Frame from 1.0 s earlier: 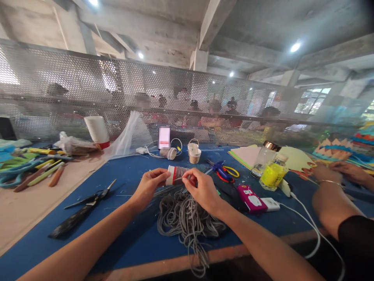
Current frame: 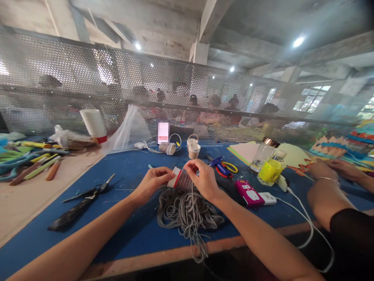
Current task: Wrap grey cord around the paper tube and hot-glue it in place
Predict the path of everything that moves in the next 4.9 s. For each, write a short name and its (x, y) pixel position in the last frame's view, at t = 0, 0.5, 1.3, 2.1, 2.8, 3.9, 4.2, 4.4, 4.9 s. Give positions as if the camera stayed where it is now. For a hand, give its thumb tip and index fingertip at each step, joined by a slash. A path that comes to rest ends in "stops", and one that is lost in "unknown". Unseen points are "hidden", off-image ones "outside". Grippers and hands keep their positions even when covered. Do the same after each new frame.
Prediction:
cord-wrapped paper tube with red stripe: (181, 180) (180, 180) (181, 181) (181, 181) (180, 181) (179, 176) (178, 176) (179, 173) (182, 169)

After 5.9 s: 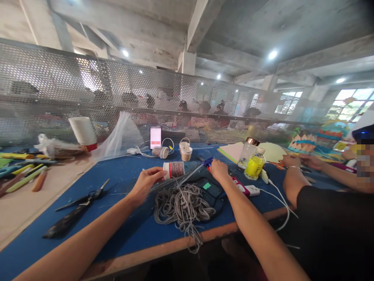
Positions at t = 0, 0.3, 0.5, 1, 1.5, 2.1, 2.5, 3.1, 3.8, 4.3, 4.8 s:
cord-wrapped paper tube with red stripe: (174, 169) (172, 168) (171, 169) (169, 168) (166, 167) stops
blue hot glue gun: (209, 163) (210, 159) (214, 153) (197, 148) (185, 166) (182, 173) (181, 174) stops
left hand: (167, 172)/(168, 173) (165, 171)/(166, 172) (164, 170)/(165, 172) (163, 169)/(163, 171) (161, 167)/(162, 168) stops
right hand: (211, 167)/(214, 163) (213, 162)/(216, 159) (214, 158)/(218, 154) (191, 154)/(189, 154) (182, 174)/(183, 176) (178, 181)/(186, 181) (177, 182)/(185, 182) stops

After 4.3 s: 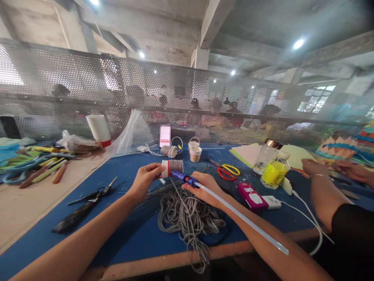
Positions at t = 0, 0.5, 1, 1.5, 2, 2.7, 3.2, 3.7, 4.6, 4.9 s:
blue hot glue gun: (186, 180) (186, 180) (186, 180) (186, 181) (186, 181) (191, 175) (211, 153) (213, 157) (216, 162) (219, 165)
right hand: (183, 188)/(191, 187) (183, 188)/(193, 188) (183, 189)/(193, 188) (183, 189)/(192, 188) (183, 189)/(192, 189) (187, 181)/(189, 181) (207, 158)/(210, 157) unknown

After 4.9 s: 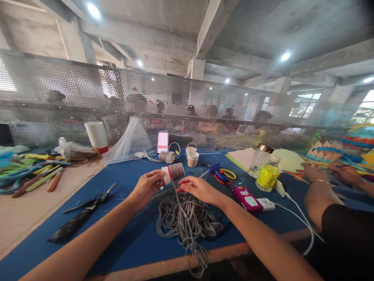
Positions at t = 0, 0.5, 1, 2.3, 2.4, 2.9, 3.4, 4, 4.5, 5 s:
cord-wrapped paper tube with red stripe: (173, 173) (175, 175) (179, 181) (181, 187) (181, 187) (181, 188) stops
left hand: (166, 173)/(167, 172) (169, 175)/(170, 174) (174, 181)/(176, 181) (176, 185)/(178, 185) (176, 185)/(178, 185) (177, 186)/(178, 186) (177, 187)/(179, 187) stops
right hand: (183, 186)/(179, 185) (182, 185)/(182, 187) (186, 177)/(186, 179) stops

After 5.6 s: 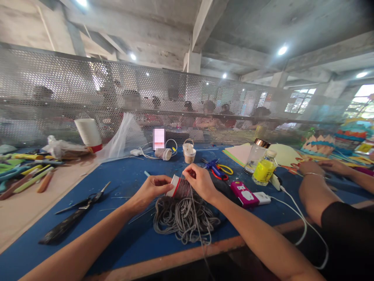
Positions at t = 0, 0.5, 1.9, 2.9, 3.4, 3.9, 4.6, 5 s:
cord-wrapped paper tube with red stripe: (179, 187) (179, 187) (178, 185) (178, 183) (177, 183) (176, 182) (172, 172) (171, 171)
left hand: (175, 186)/(176, 186) (175, 186)/(177, 187) (173, 183)/(175, 184) (169, 176)/(174, 178) (168, 174)/(175, 176) (170, 178)/(172, 181) (165, 172)/(166, 175) (164, 171)/(165, 173)
right hand: (184, 172)/(185, 175) (184, 173)/(185, 175) (187, 168)/(184, 171) (186, 170)/(189, 180) (185, 171)/(189, 181) (184, 173)/(184, 173) (179, 184)/(180, 190) (200, 166)/(200, 164)

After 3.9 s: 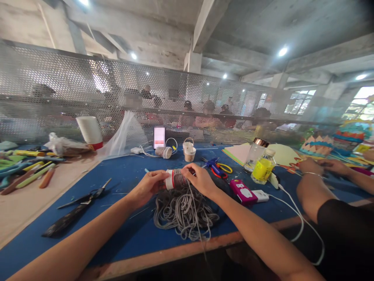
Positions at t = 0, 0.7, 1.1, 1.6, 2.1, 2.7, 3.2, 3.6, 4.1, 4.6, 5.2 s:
cord-wrapped paper tube with red stripe: (176, 179) (172, 169) (171, 169) (171, 169) (170, 169) (170, 168) (168, 167) stops
blue hot glue gun: (212, 163) (212, 163) (212, 163) (212, 163) (213, 161) (216, 147) (185, 168) (184, 171) stops
left hand: (170, 175)/(172, 178) (165, 169)/(166, 172) (164, 168)/(166, 170) (164, 168)/(165, 170) stops
right hand: (184, 170)/(184, 171) (179, 180)/(180, 187) (200, 164)/(200, 162) (213, 168)/(217, 164) (217, 164)/(218, 163) (212, 151)/(213, 151) (182, 176)/(185, 176) (180, 179)/(188, 180) stops

